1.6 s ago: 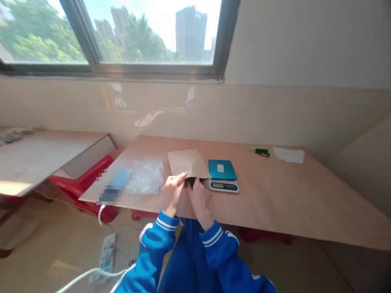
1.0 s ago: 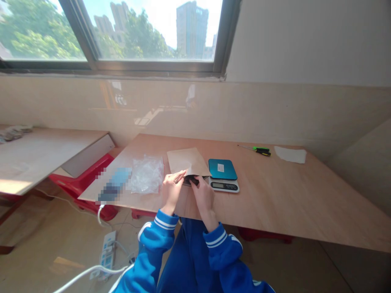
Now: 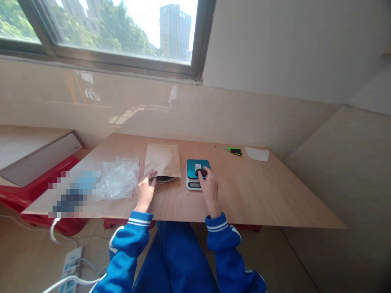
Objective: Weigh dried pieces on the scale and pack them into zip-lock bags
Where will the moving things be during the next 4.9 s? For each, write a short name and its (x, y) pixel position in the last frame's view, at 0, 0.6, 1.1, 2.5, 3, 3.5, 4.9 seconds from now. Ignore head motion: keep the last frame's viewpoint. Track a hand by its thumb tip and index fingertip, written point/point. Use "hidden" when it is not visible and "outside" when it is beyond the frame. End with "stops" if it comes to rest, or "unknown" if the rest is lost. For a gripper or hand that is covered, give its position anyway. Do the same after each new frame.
dark dried piece: (201, 173) (200, 173) (221, 176) (209, 169) stops
bunch of tan dried slices: hidden hidden hidden hidden hidden (178, 180) (195, 164)
right hand: (201, 172)/(204, 167) (201, 175)/(199, 170) (215, 185)/(210, 180) unknown

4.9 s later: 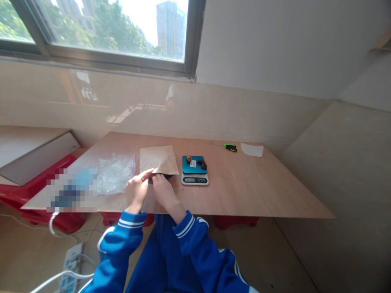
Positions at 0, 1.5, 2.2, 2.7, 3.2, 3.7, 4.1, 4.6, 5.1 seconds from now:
left hand: (147, 178)/(152, 169) (148, 175)/(150, 170) (146, 178)/(150, 172) (149, 179)/(152, 173) (154, 176)/(156, 172) (155, 175)/(156, 171) (154, 173)/(155, 170) (153, 174)/(154, 171) (151, 175)/(154, 171)
right hand: (155, 183)/(150, 178) (195, 171)/(191, 169) (222, 187)/(218, 186) (205, 188)/(201, 187) (170, 181)/(169, 176) (170, 182)/(171, 182) (175, 175)/(173, 177) (198, 151)/(200, 155) (214, 162)/(212, 163)

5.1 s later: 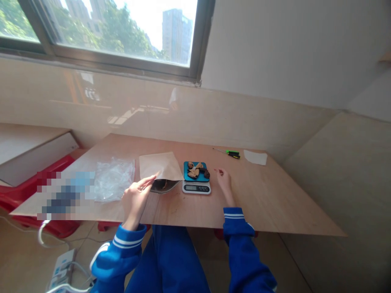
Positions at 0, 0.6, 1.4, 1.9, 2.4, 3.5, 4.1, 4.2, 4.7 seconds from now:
clear zip-lock bag with red strip: hidden hidden (160, 165) (175, 177) (167, 184) (173, 196) (183, 178) (183, 178) (188, 180)
bunch of tan dried slices: (195, 171) (195, 171) (195, 171) (195, 171) (195, 171) (194, 169) (204, 161) (205, 160) (195, 165)
left hand: (151, 183)/(154, 178) (142, 180)/(147, 171) (153, 182)/(156, 176) (180, 195)/(177, 179) (157, 190)/(156, 184) (169, 189)/(168, 187) (177, 173)/(175, 177) stops
right hand: (217, 170)/(215, 170) (227, 189)/(223, 188) (196, 187)/(192, 184) (185, 189)/(177, 188) (193, 178)/(191, 174) (189, 173)/(191, 162) (212, 152)/(205, 155) (212, 152)/(205, 155) (195, 158)/(190, 161)

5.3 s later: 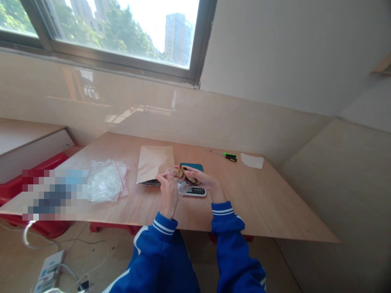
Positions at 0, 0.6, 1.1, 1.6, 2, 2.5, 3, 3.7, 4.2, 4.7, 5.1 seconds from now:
clear zip-lock bag with red strip: (183, 184) (181, 185) (174, 181) (170, 179) (186, 184) (212, 198) (180, 206) (164, 192) (160, 187) (163, 186) (169, 185)
bunch of tan dried slices: (183, 173) (183, 177) (173, 171) (167, 171) (185, 179) (215, 198) (177, 195) (155, 184) (150, 178) (156, 180) (162, 178)
left hand: (169, 171)/(168, 175) (170, 171)/(171, 173) (164, 172)/(166, 173) (166, 172)/(166, 171) (149, 184)/(155, 183) (130, 195)/(137, 193) (178, 188)/(183, 180) (154, 181)/(161, 176) (141, 181)/(147, 172) (154, 183)/(152, 173) (162, 182)/(164, 174)
right hand: (184, 173)/(178, 170) (181, 177)/(184, 181) (169, 175)/(169, 175) (166, 172)/(163, 170) (184, 178)/(187, 172) (214, 194)/(218, 190) (176, 197)/(175, 192) (169, 174)/(163, 175) (173, 178)/(176, 169) (175, 186)/(174, 184) (179, 185)/(177, 184)

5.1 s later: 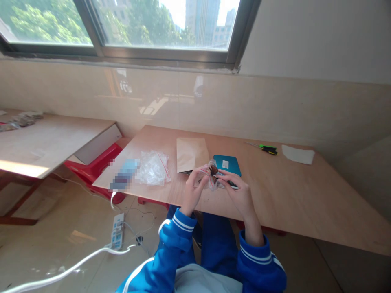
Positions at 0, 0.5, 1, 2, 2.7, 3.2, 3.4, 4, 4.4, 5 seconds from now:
clear zip-lock bag with red strip: (211, 177) (209, 181) (211, 181) (217, 181) (219, 180) (218, 181) stops
bunch of tan dried slices: (213, 173) (211, 181) (211, 184) (215, 185) (217, 180) (217, 184) (217, 183) (220, 184) (217, 186) (217, 187)
left hand: (206, 175)/(206, 168) (194, 170)/(193, 167) (187, 168)/(193, 168) (193, 168)/(196, 169) (197, 169)/(197, 171) (201, 169)/(202, 174) (199, 168)/(200, 174) (203, 171)/(202, 174) (201, 171)/(199, 176) (204, 173)/(204, 174)
right hand: (221, 179)/(218, 177) (228, 182)/(225, 185) (230, 173)/(228, 166) (242, 174)/(239, 175) (246, 175)/(243, 177) (239, 174)/(231, 172) (240, 175)/(232, 172) (239, 176)/(234, 178) (238, 177)/(231, 179) (239, 175)/(231, 178)

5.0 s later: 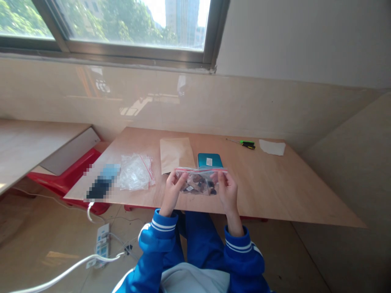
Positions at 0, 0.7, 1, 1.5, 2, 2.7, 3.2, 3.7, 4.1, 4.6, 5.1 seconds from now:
clear zip-lock bag with red strip: (200, 181) (199, 182) (198, 183) (199, 184) (199, 184) (199, 184) (199, 185) (199, 186) (198, 186) (203, 192) (240, 173)
bunch of tan dried slices: (200, 185) (199, 185) (198, 186) (198, 187) (199, 187) (199, 187) (199, 187) (199, 189) (198, 189) (203, 196) (240, 173)
left hand: (187, 172)/(187, 174) (187, 173)/(185, 172) (189, 176)/(188, 174) (189, 175)/(187, 174) (191, 177)/(191, 174) (193, 178)/(193, 177) (196, 179)/(196, 179) (196, 181)/(197, 179) (197, 179)/(197, 178) (196, 176)/(205, 182) (173, 173)/(175, 169)
right hand: (219, 171)/(213, 175) (219, 172)/(214, 176) (217, 173)/(210, 173) (216, 174)/(215, 176) (211, 175)/(211, 172) (209, 179)/(209, 175) (207, 178)/(207, 181) (202, 179)/(201, 181) (200, 178)/(200, 181) (210, 176)/(209, 177) (252, 159)/(257, 161)

